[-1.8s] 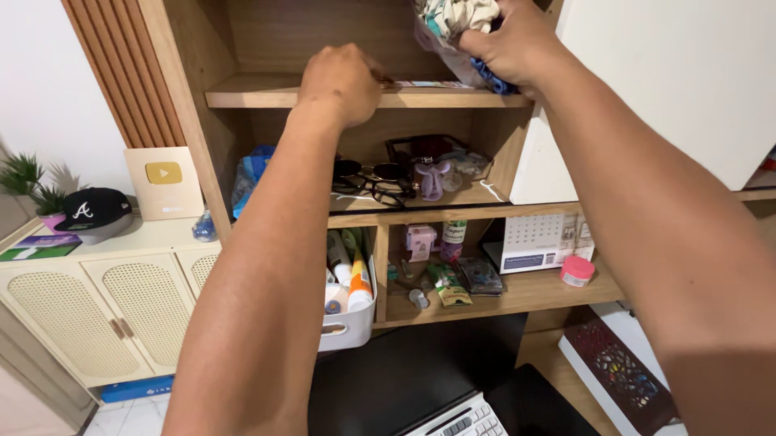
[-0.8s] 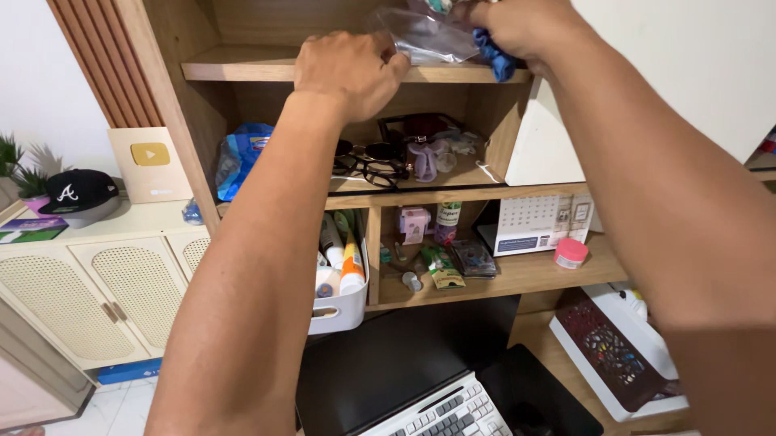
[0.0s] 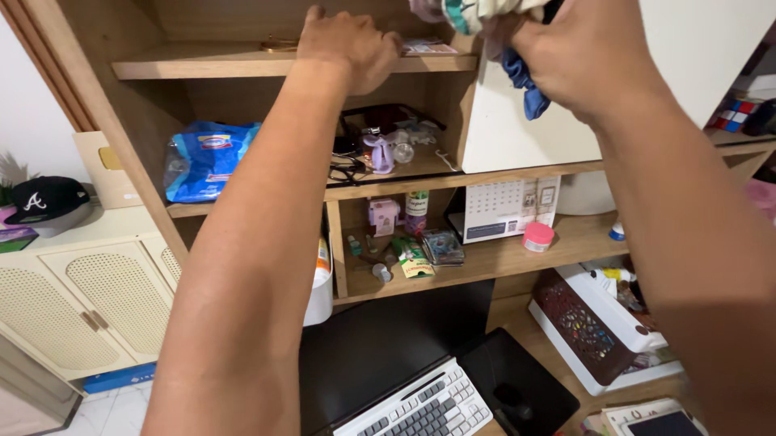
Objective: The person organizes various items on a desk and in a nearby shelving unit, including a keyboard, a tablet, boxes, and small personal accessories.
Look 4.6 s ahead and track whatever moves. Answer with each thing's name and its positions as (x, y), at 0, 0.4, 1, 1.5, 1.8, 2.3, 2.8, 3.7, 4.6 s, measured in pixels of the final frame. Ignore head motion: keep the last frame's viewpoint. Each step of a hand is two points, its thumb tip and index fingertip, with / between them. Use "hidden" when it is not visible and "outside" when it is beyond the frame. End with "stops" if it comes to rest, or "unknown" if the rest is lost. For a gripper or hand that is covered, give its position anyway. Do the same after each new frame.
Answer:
bunch of fabric scrunchies: (485, 17) (486, 26) (513, 84) (542, 337) (536, 434) outside outside outside outside
left hand: (390, 36)/(368, 53) (383, 32)/(372, 45) (403, 48)/(393, 46) (544, 386)/(524, 295) outside/(528, 415) outside outside outside (390, 288)/(385, 261)
right hand: (505, 28)/(492, 21) (500, 36)/(493, 25) (514, 106)/(515, 84) (572, 367)/(557, 327) outside/(546, 429) outside outside outside (465, 271)/(458, 251)

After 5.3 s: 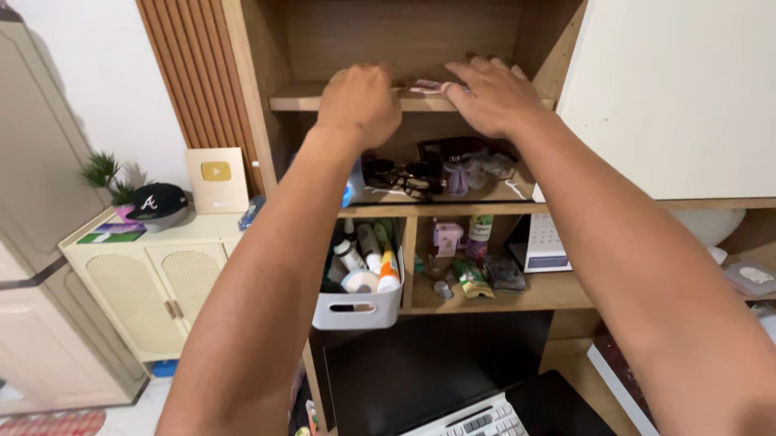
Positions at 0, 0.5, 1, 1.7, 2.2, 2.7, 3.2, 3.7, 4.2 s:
clear plastic zip bag: (427, 85) (434, 85) (470, 66) (653, 209) (585, 431) outside outside outside outside
gold bangle: hidden hidden hidden (481, 264) outside outside outside outside hidden
left hand: (384, 93)/(382, 87) (396, 90)/(379, 94) (388, 90)/(384, 81) (478, 272)/(477, 259) outside outside outside outside outside
right hand: (449, 86)/(452, 62) (454, 105)/(451, 96) (496, 48)/(490, 42) (678, 205)/(660, 200) (604, 425)/(594, 424) outside outside outside outside

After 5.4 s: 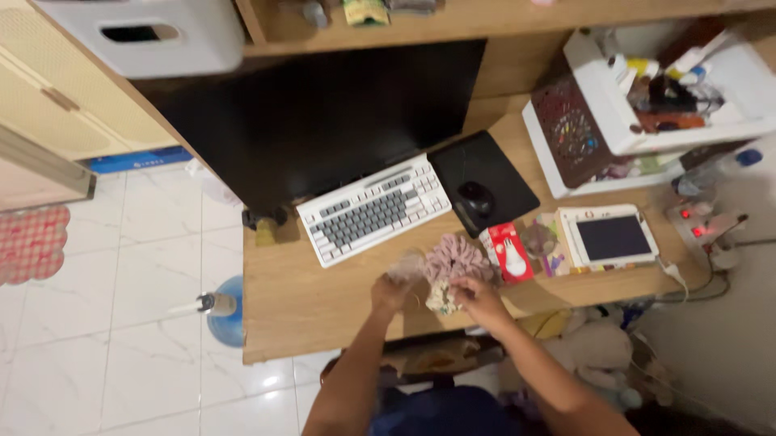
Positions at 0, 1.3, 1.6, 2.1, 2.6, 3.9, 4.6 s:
blue wipes packet: hidden hidden hidden outside (310, 229) (638, 254) (715, 241)
left hand: (415, 278)/(395, 280) outside outside (87, 115)/(91, 105) (316, 231)/(295, 204) (536, 271)/(543, 261) (632, 271)/(637, 258)
right hand: (454, 293)/(451, 286) outside outside (211, 35)/(183, 12) (373, 224)/(367, 194) (639, 275)/(657, 267) (701, 257)/(725, 262)

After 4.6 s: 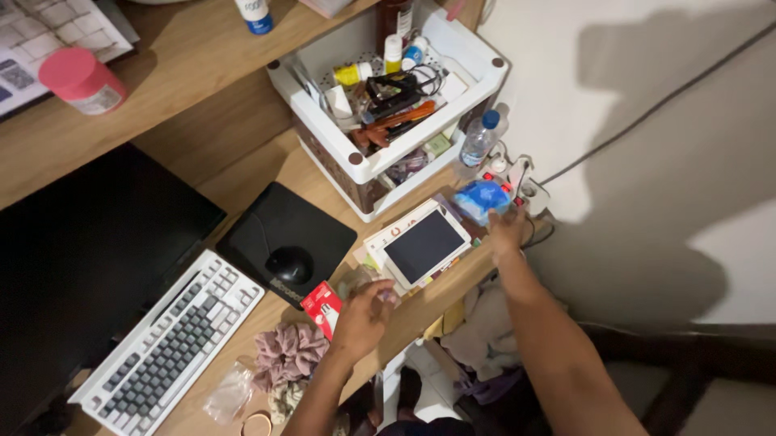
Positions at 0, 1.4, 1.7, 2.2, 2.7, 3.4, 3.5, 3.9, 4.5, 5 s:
blue wipes packet: (483, 200) outside hidden hidden hidden hidden hidden hidden hidden hidden
left hand: (389, 304)/(391, 284) outside unknown
right hand: (489, 211)/(514, 203) outside unknown

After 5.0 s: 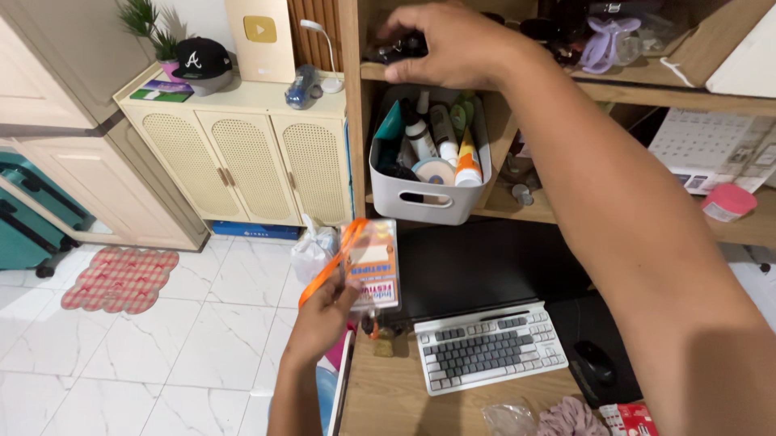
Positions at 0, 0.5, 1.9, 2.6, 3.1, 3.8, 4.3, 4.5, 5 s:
festival badge with orange lanyard: (370, 265) (379, 262) (402, 399) (408, 402) stops
blue ID card with black strap: (400, 48) hidden (412, 364) (414, 369) stops
brown sunglasses: (585, 4) (585, 4) (585, 4) (585, 4) (585, 4) outside outside (571, 86) (553, 337)
left hand: (356, 283)/(361, 270) (364, 278)/(372, 265) (389, 394)/(388, 387) (459, 348)/(462, 338) (539, 164)/(547, 139) (518, 93)/(524, 69) (521, 80)/(510, 22) (545, 132)/(482, 16) (503, 326)/(498, 291)
right hand: (390, 78)/(387, 33) (453, 104)/(458, 101) (430, 368)/(427, 357) (495, 340)/(489, 327) (633, 145)/(633, 123) outside (642, 32)/(655, 3) (652, 143)/(667, 111) (602, 343)/(596, 327)

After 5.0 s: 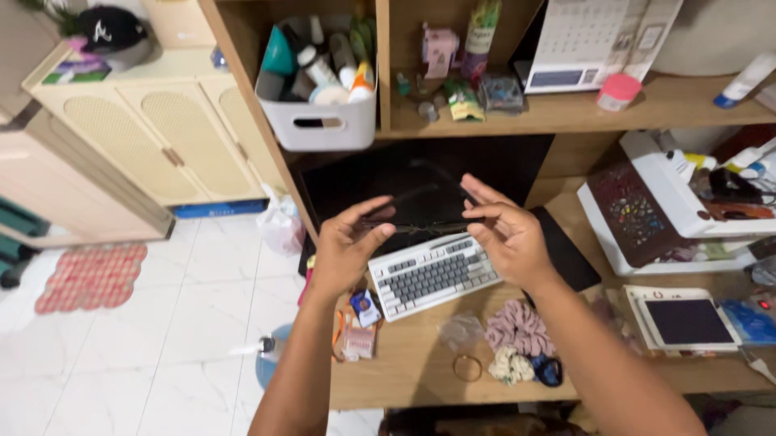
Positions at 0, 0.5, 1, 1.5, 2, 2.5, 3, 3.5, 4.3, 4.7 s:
brown sunglasses: (427, 226) (478, 333) (462, 385) (419, 340) (373, 290) (359, 292) stops
black-framed eyeglasses: outside outside outside outside outside outside outside outside (372, 38) (400, 274)
left hand: (392, 229)/(388, 199) (424, 301)/(419, 291) (399, 364)/(403, 355) (391, 338)/(384, 326) (380, 321)/(384, 304) (375, 326)/(379, 324) (375, 233)/(385, 218) outside (322, 54)/outside (378, 280)/(375, 254)
right hand: (471, 226)/(465, 213) (487, 296)/(478, 286) (471, 349)/(465, 344) (444, 321)/(440, 318) (434, 310)/(433, 303) (444, 300)/(443, 296) (434, 191)/(433, 181) outside (390, 58)/(400, 2) (415, 286)/(420, 263)

